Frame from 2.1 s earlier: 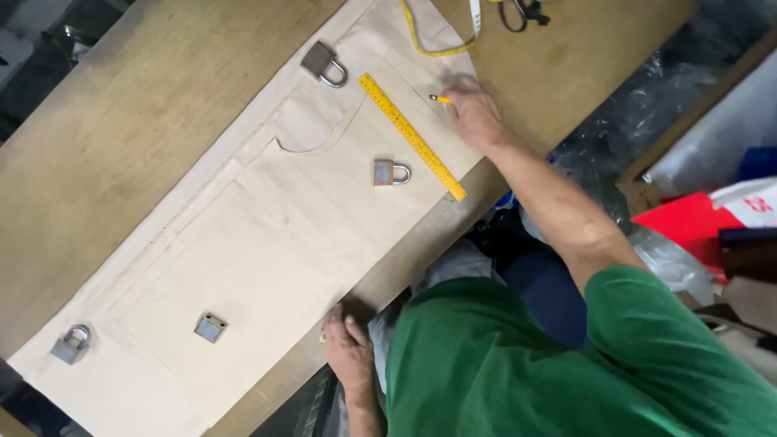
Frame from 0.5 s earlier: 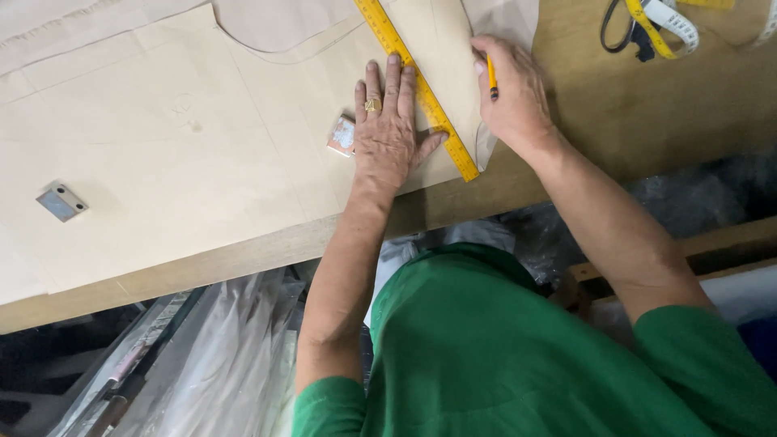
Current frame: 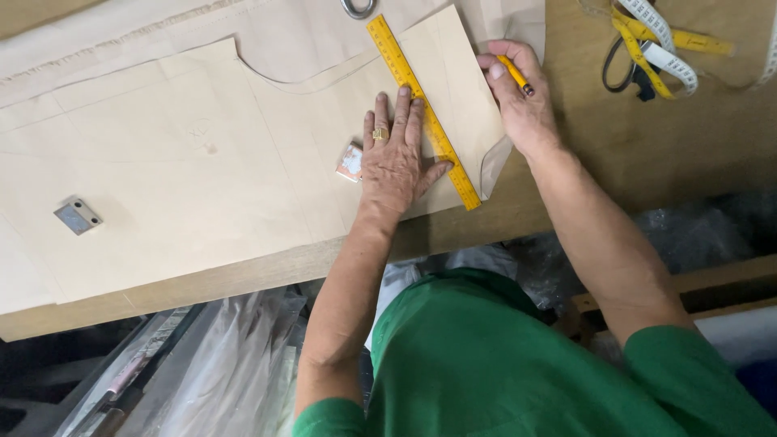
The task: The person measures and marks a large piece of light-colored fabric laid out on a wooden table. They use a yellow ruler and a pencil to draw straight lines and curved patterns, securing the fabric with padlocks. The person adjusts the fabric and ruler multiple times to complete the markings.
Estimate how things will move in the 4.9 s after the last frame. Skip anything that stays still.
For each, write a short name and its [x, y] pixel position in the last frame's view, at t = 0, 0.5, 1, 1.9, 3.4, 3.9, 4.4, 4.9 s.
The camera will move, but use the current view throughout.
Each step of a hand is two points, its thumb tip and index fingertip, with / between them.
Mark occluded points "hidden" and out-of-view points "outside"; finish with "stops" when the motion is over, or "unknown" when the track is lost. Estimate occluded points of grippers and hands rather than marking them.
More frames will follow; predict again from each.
yellow pencil: [514, 73] [515, 74] [518, 68] [480, 52] [437, 71] [500, 160] [502, 171] [468, 80]
cream paper pattern: [237, 170] [241, 168] [240, 170] [234, 171] [236, 170] [235, 167] [264, 167] [264, 167]
left hand: [451, 165]/[419, 98] [453, 165]/[420, 99] [453, 166]/[419, 98] [451, 166]/[419, 100] [455, 167]/[422, 99] [456, 166]/[423, 98] [456, 167]/[422, 98] [414, 174]/[410, 124]
right hand: [495, 68]/[488, 50] [497, 67]/[490, 55] [506, 57]/[490, 51] [459, 48]/[459, 44] [431, 75]/[411, 53] [486, 163]/[472, 161] [498, 179]/[483, 165] [455, 122]/[451, 86]

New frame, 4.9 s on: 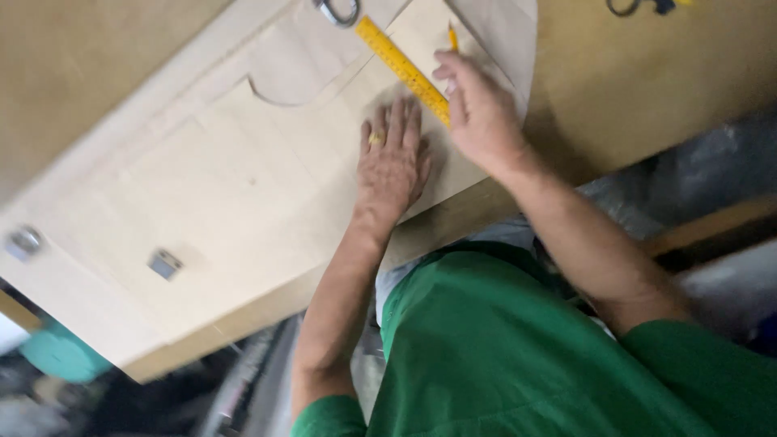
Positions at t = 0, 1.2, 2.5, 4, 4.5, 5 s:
yellow ruler: [413, 79] [466, 113] [466, 158] [463, 158] [455, 162] [448, 171]
yellow pencil: [454, 42] [529, 206] [509, 172] [492, 188] [483, 188] [478, 195]
left hand: [431, 153]/[415, 106] [406, 96]/[437, 89] [430, 179]/[468, 137] [429, 180]/[466, 139] [425, 183]/[460, 142] [424, 191]/[456, 147]
right hand: [453, 87]/[439, 54] [536, 209]/[526, 193] [518, 170]/[508, 162] [486, 175]/[481, 157] [477, 181]/[472, 164] [471, 187]/[468, 171]

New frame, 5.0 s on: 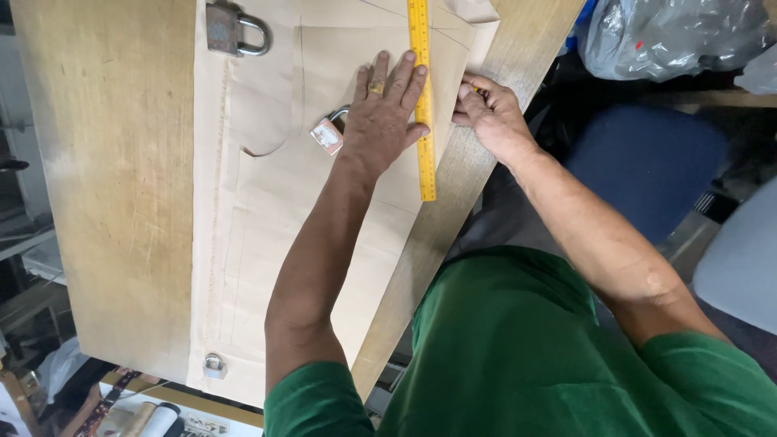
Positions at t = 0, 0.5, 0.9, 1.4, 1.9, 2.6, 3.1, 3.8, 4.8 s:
yellow ruler: [422, 92] [424, 105] [430, 113] [437, 117] [443, 122] [448, 127] [448, 129] [338, 221] [327, 142]
yellow pencil: [476, 90] [476, 96] [476, 92] [479, 91] [476, 98] [478, 112] hidden hidden hidden
copper padlock with pale label: [333, 130] [333, 130] [333, 130] [333, 130] [333, 130] [333, 130] [333, 130] [333, 130] [373, 101]
left hand: [429, 130]/[423, 67] [434, 138]/[422, 79] [445, 146]/[424, 90] [456, 145]/[427, 95] [465, 145]/[429, 101] [474, 143]/[428, 110] [476, 145]/[430, 114] [341, 243]/[331, 226] [328, 174]/[308, 155]
right hand: [460, 88]/[451, 77] [458, 97]/[452, 87] [459, 94]/[451, 85] [462, 96]/[448, 95] [468, 100]/[454, 97] [475, 116]/[457, 112] [536, 151]/[526, 152] [406, 220]/[405, 208] [357, 112]/[358, 90]

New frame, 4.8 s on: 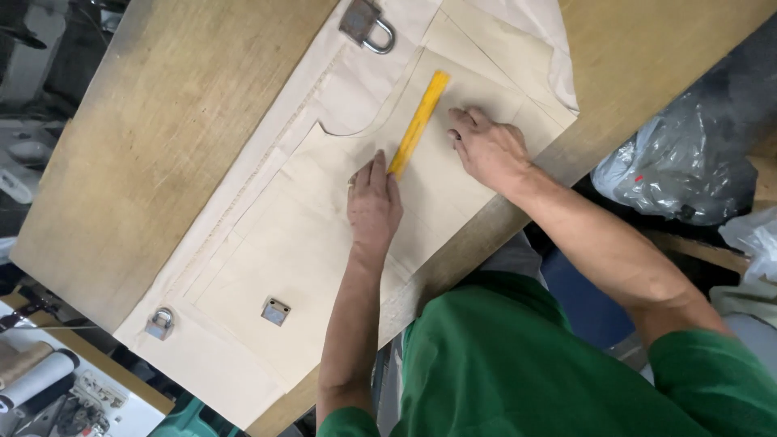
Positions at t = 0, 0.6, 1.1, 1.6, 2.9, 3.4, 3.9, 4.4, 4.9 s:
yellow ruler: [404, 148] [410, 134] [408, 117] [412, 109] [415, 100] stops
yellow pencil: hidden [331, 242] [310, 215] [353, 83] [391, 60] [397, 57] stops
copper padlock with pale label: [459, 131] [489, 139] stops
left hand: [391, 175]/[383, 152] [336, 253]/[334, 238] [311, 223]/[325, 217] [349, 81]/[353, 82] [383, 54]/[390, 57] [386, 52]/[394, 54] stops
right hand: [451, 134]/[455, 118] [399, 151]/[421, 86] [394, 133]/[433, 62] [398, 129]/[440, 60] stops

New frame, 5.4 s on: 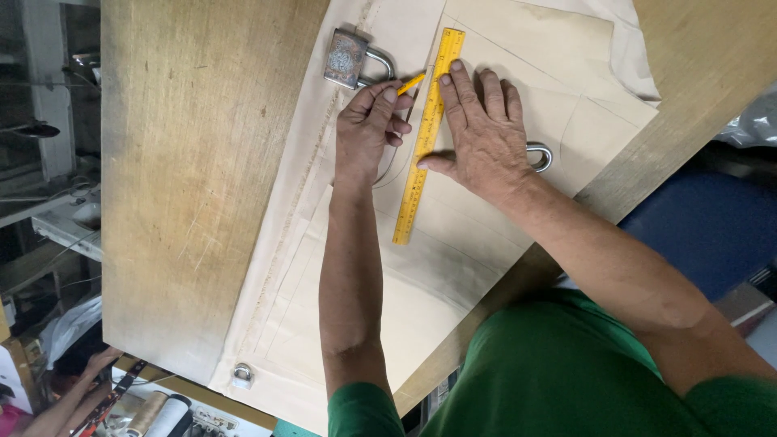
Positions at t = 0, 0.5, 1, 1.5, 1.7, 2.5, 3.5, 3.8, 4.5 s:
yellow ruler: [426, 136] [427, 135] [428, 134] [428, 131] [428, 132] [424, 136] [434, 134] [437, 117] [364, 214]
yellow pencil: [406, 86] [406, 83] [409, 82] [406, 97] [403, 116] [396, 155] [415, 223] [483, 147] [491, 126]
copper padlock with pale label: [534, 157] [534, 157] [534, 157] [534, 157] [534, 157] [534, 157] [534, 157] [529, 161] [516, 171]
cream paper pattern: [413, 233] [413, 233] [413, 233] [413, 233] [413, 233] [413, 233] [413, 233] [413, 233] [404, 252]
left hand: [390, 90]/[401, 83] [394, 86]/[404, 77] [395, 88]/[408, 82] [394, 101]/[406, 96] [392, 119]/[406, 114] [387, 161]/[401, 147] [406, 236]/[413, 218] [414, 221]/[392, 207] [409, 276]/[407, 267]
right hand: [422, 166]/[446, 76] [418, 166]/[443, 73] [417, 167]/[443, 74] [416, 165]/[445, 73] [417, 165]/[446, 73] [414, 166]/[447, 73] [425, 222]/[414, 204] [474, 143]/[473, 134] [482, 138]/[466, 119]

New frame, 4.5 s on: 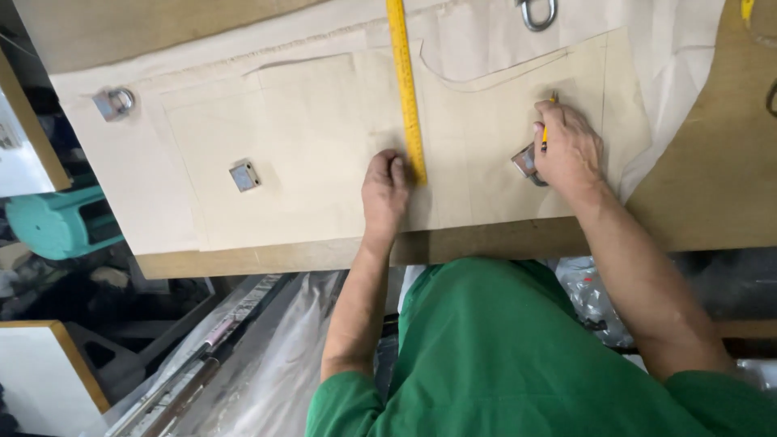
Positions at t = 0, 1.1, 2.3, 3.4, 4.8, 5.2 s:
yellow ruler: [407, 87] [410, 93] [428, 85] [429, 88] [430, 90] [433, 93]
yellow pencil: [548, 125] [561, 120] [444, 54] [434, 67] [463, 57] [462, 63]
copper padlock with pale label: [529, 165] [369, 185] [362, 175] stops
cream paper pattern: [388, 148] [373, 148] [342, 140] stops
left hand: [395, 158]/[397, 152] [376, 182]/[356, 170] [446, 119]/[420, 68] [444, 121]/[421, 69] [448, 120]/[420, 70] [452, 124]/[423, 74]
right hand: [535, 126]/[541, 104] [550, 119]/[541, 107] [443, 58]/[428, 51] [443, 73]/[431, 60] [463, 56]/[455, 56] [459, 56]/[454, 65]

